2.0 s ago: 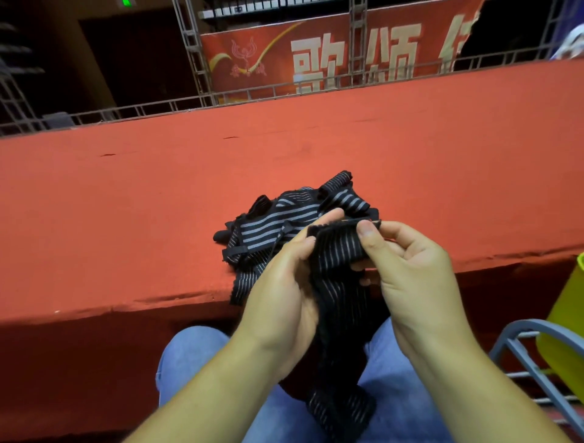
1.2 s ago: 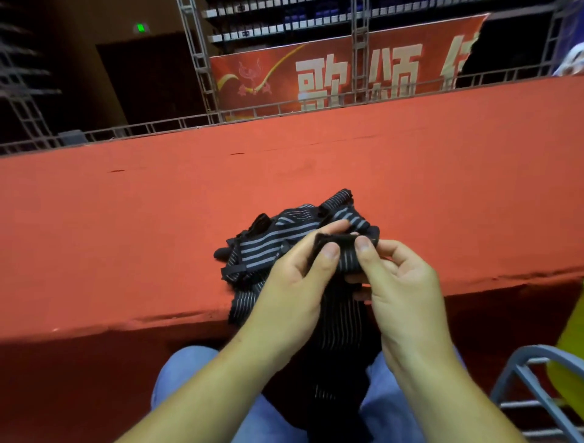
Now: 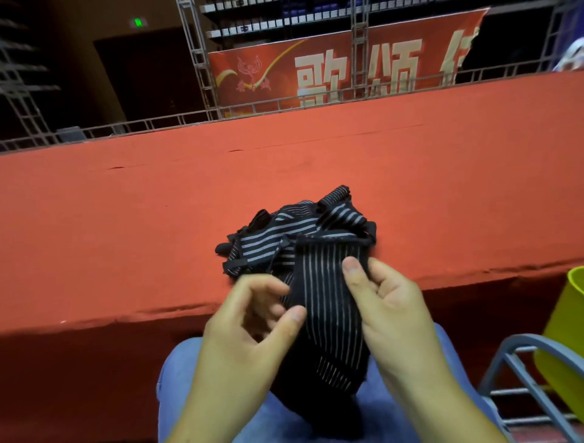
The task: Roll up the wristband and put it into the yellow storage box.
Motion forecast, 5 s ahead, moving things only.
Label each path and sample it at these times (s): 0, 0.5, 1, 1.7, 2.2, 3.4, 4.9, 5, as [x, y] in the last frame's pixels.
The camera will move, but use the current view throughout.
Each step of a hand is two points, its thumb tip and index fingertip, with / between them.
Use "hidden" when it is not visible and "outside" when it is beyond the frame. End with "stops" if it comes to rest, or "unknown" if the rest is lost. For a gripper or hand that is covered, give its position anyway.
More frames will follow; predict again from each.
black wristband with thin white stripes: [328, 315] [327, 283] [327, 268] [330, 273] [340, 279] [313, 324] [318, 312] [315, 308]
left hand: [304, 315]/[289, 288] [314, 303]/[308, 313] [320, 309]/[296, 266] [313, 310]/[303, 314] [341, 341]/[315, 271] [294, 284]/[299, 276] [304, 301]/[308, 292] [300, 297]/[302, 284]
right hand: [349, 262]/[332, 275] [342, 186]/[326, 208] [352, 178]/[331, 193] [357, 173]/[338, 187] [366, 168]/[344, 181] [317, 292]/[305, 299] [330, 289]/[306, 295] [328, 289]/[305, 304]

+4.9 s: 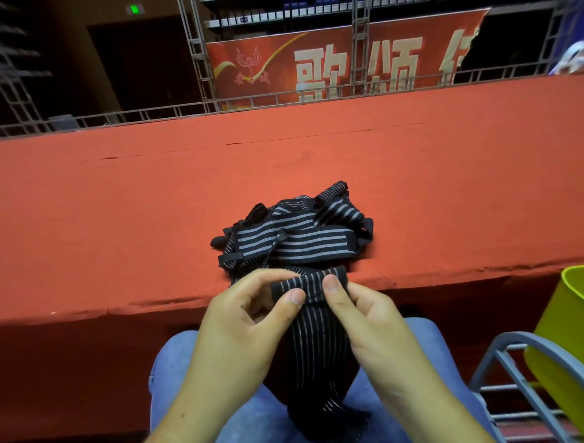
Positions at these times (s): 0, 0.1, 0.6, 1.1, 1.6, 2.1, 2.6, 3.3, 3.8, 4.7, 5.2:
black wristband with thin white stripes: [315, 306] [312, 302] [321, 309] [316, 302] [317, 304] [320, 302] [314, 303] [315, 298] [333, 226] [320, 217] [262, 219]
left hand: [301, 295]/[306, 286] [298, 291]/[300, 278] [303, 302]/[307, 282] [298, 300]/[302, 274] [305, 302]/[307, 290] [303, 301]/[304, 280] [297, 303]/[293, 253] [307, 298]/[309, 281] [327, 212]/[330, 210] [315, 201]/[315, 208] [261, 233]/[263, 230]
right hand: [328, 283]/[303, 289] [326, 283]/[302, 298] [333, 272]/[309, 291] [328, 283]/[305, 282] [329, 283]/[304, 285] [337, 274]/[301, 291] [324, 289]/[302, 284] [323, 283]/[304, 281] [338, 212]/[319, 217] [319, 209]/[309, 213] [245, 212]/[246, 233]

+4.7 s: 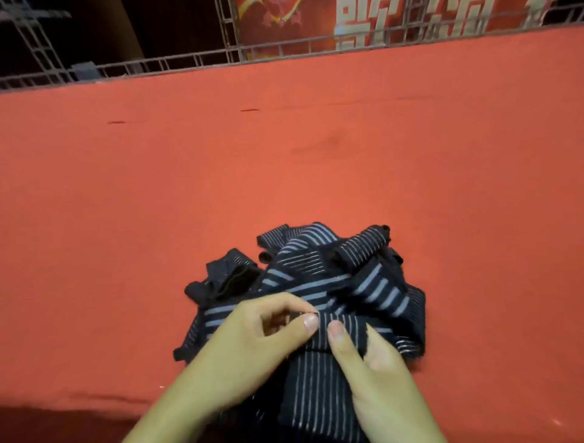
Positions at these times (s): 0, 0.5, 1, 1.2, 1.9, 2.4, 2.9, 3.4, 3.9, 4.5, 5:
black wristband with thin white stripes: [327, 347] [197, 393] outside hidden hidden hidden hidden hidden hidden hidden hidden
left hand: [319, 322]/[320, 320] [191, 432]/[204, 402] outside unknown
right hand: [328, 326]/[310, 320] outside/[169, 409] outside outside unknown

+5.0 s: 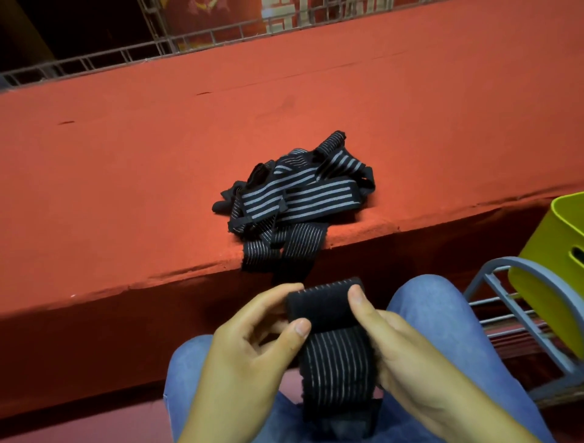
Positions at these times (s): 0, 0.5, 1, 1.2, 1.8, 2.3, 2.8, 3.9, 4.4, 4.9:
black wristband with thin white stripes: [328, 318] [336, 322] [332, 325] [337, 325] [340, 320] [347, 321] [336, 330] [334, 339] [334, 332] [336, 337]
left hand: [307, 330]/[310, 293] [319, 342]/[312, 297] [313, 337]/[310, 297] [316, 339]/[316, 292] [319, 317]/[320, 286] [325, 318]/[326, 292] [312, 338]/[311, 306] [323, 359]/[316, 302] [313, 358]/[321, 320] [325, 355]/[318, 306]
right hand: [347, 287]/[309, 316] [346, 310]/[321, 315] [343, 312]/[324, 308] [346, 310]/[326, 305] [353, 300]/[329, 301] [355, 297]/[330, 307] [352, 300]/[320, 333] [326, 329]/[326, 323] [343, 311]/[317, 324] [334, 352]/[327, 318]

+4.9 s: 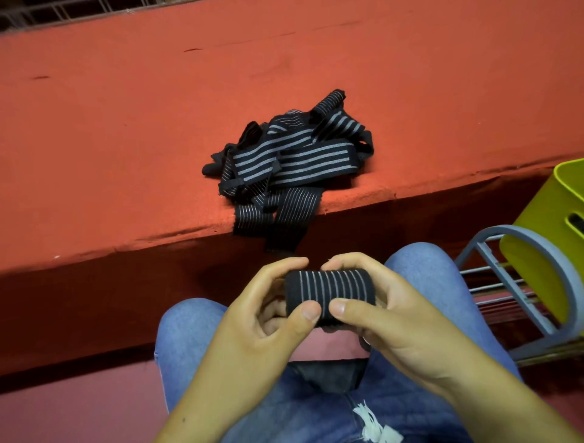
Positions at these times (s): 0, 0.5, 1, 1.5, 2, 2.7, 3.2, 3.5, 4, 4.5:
black wristband with thin white stripes: [330, 294] [412, 229] [576, 140] outside outside outside outside hidden hidden hidden
black wristband with wide gray stripes: [316, 162] [316, 162] [316, 162] [316, 162] [316, 162] [316, 162] [316, 162] [316, 162] [316, 162] [303, 165]
left hand: [319, 311]/[313, 264] [391, 256]/[407, 209] [539, 149]/[565, 109] outside outside [571, 172]/outside [527, 180]/[546, 171] [418, 176]/[432, 165] [273, 180]/[272, 148] [270, 177]/[271, 161]
right hand: [327, 310]/[321, 277] [404, 240]/[395, 212] [556, 148]/[546, 130] outside outside [573, 236]/outside outside [509, 130]/[521, 150] [311, 157]/[309, 142] [309, 178]/[316, 143]

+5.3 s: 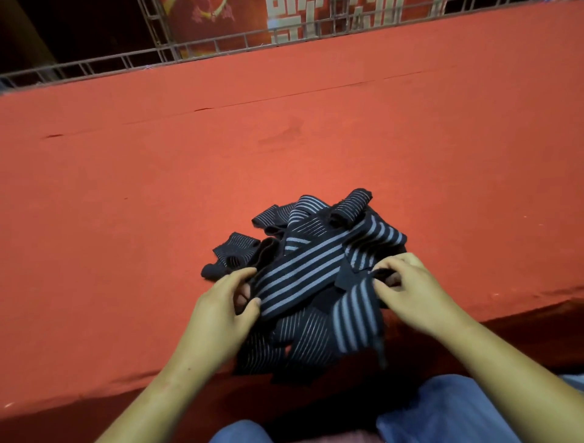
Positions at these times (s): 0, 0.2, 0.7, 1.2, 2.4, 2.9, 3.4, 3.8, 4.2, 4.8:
black wristband with thin white stripes: [230, 259] [230, 259] [230, 259] [242, 274] [190, 295] [219, 287] [252, 332] [271, 357] [328, 346] [327, 338]
black wristband with wide gray stripes: [301, 272] [318, 264] [342, 257] [349, 259] [327, 267] stops
black wristband with wide gray stripes: [360, 313] [367, 300] [387, 307] stops
left hand: [257, 303]/[260, 274] [280, 312]/[292, 298] [340, 350]/[351, 312] [260, 295]/[240, 261] [136, 284]/[137, 281] [172, 263]/[171, 260] [219, 318]/[225, 306] [238, 329]/[243, 328] [286, 330]/[283, 336] [348, 377]/[343, 327]
right hand: [372, 283]/[372, 279] [384, 275]/[380, 274] [322, 303]/[323, 266] [365, 301]/[346, 244] [299, 319]/[299, 285] [296, 322]/[295, 288] [259, 381]/[253, 401] [267, 404]/[265, 371] [365, 335]/[321, 339] [349, 346]/[341, 351]

